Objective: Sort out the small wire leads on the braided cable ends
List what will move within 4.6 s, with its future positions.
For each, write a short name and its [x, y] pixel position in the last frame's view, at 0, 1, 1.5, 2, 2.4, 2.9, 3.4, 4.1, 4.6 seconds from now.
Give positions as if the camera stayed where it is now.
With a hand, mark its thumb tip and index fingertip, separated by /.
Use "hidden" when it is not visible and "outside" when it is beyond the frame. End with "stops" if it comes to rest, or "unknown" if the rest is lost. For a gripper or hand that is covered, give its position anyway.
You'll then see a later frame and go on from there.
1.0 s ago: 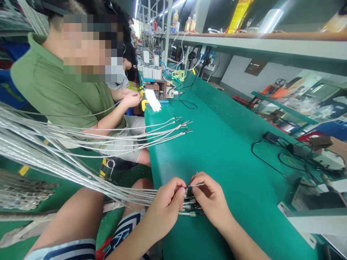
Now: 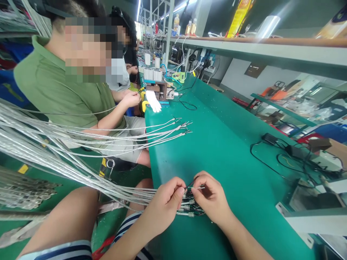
braided silver cable with small wire leads: [187, 188] [184, 187] [180, 182] [184, 184] [186, 187] [186, 189] [188, 192] stops
left hand: [185, 186]/[185, 194] [182, 183]/[184, 191] [177, 180]/[181, 188] [185, 187]/[183, 189] [188, 191]/[184, 194] [187, 190]/[185, 195] [188, 193]/[186, 202] [185, 189]/[188, 198] [187, 196]/[187, 199]
right hand: [193, 188]/[195, 190] [203, 192]/[205, 193] [217, 183]/[222, 186] [196, 183]/[197, 178] [190, 182]/[191, 189] [191, 182]/[188, 189] [192, 184]/[189, 191] [195, 183]/[193, 191] [197, 180]/[195, 190]

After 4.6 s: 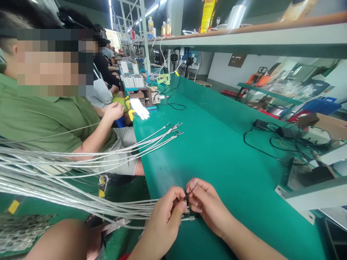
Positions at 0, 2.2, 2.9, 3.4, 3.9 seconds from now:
left hand: [184, 200]/[185, 203] [189, 197]/[187, 200] [191, 200]/[190, 196] unknown
right hand: [191, 182]/[191, 193] [204, 166]/[203, 183] [190, 185]/[195, 197] [201, 181]/[205, 195] [215, 170]/[213, 179]

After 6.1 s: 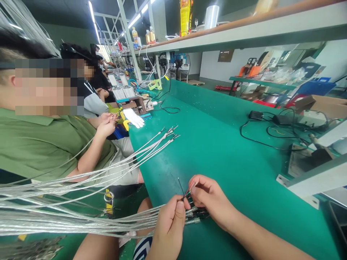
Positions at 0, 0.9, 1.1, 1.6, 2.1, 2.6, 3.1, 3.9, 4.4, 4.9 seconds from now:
braided silver cable with small wire leads: [184, 197] [184, 197] [185, 197] [184, 198] [184, 197] [185, 198] [187, 198] [185, 199] [189, 200] [196, 207]
left hand: [183, 201]/[188, 212] [184, 201]/[188, 211] [184, 201]/[188, 211] [184, 201]/[188, 212] [184, 201]/[188, 211] [187, 202]/[191, 202] [187, 203]/[191, 206] [187, 203]/[187, 214] [190, 206]/[191, 214] [194, 209]/[196, 218]
right hand: [190, 187]/[192, 191] [188, 192]/[191, 197] [188, 191]/[191, 195] [191, 190]/[191, 194] [192, 189]/[191, 193] [187, 192]/[192, 203] [195, 181]/[201, 192] [187, 191]/[188, 200] [198, 175]/[198, 184] [200, 199]/[202, 207]

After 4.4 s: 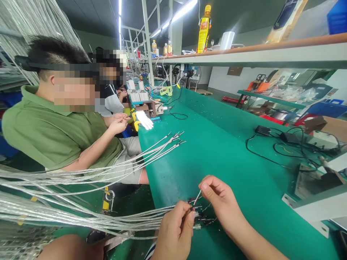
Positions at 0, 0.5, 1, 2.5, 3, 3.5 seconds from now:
braided silver cable with small wire leads: [193, 206] [199, 214] [198, 213] [196, 209] [196, 207] [186, 205]
left hand: [193, 212]/[192, 221] [196, 216]/[198, 226] [195, 216]/[197, 223] [192, 215]/[195, 222] [192, 213]/[195, 219] [188, 212]/[192, 218]
right hand: [204, 182]/[203, 190] [204, 206]/[205, 214] [208, 208]/[205, 217] [206, 204]/[201, 206] [216, 187]/[216, 189] [187, 204]/[188, 205]

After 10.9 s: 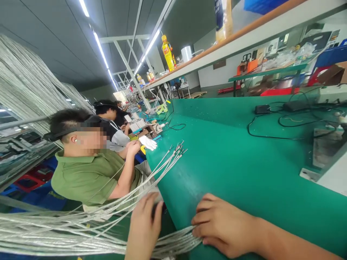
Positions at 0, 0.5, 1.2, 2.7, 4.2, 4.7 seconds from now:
braided silver cable with small wire leads: hidden [191, 223] [192, 198] [200, 203] stops
left hand: [161, 206]/[160, 197] [188, 225]/[190, 215] [193, 200]/[198, 203] [199, 202]/[205, 208] [197, 201]/[202, 208] [198, 202]/[201, 207]
right hand: [206, 244]/[197, 244] [207, 188]/[201, 186] [196, 201]/[196, 203] [203, 199]/[204, 205] [198, 196]/[203, 200] [203, 201]/[204, 200]

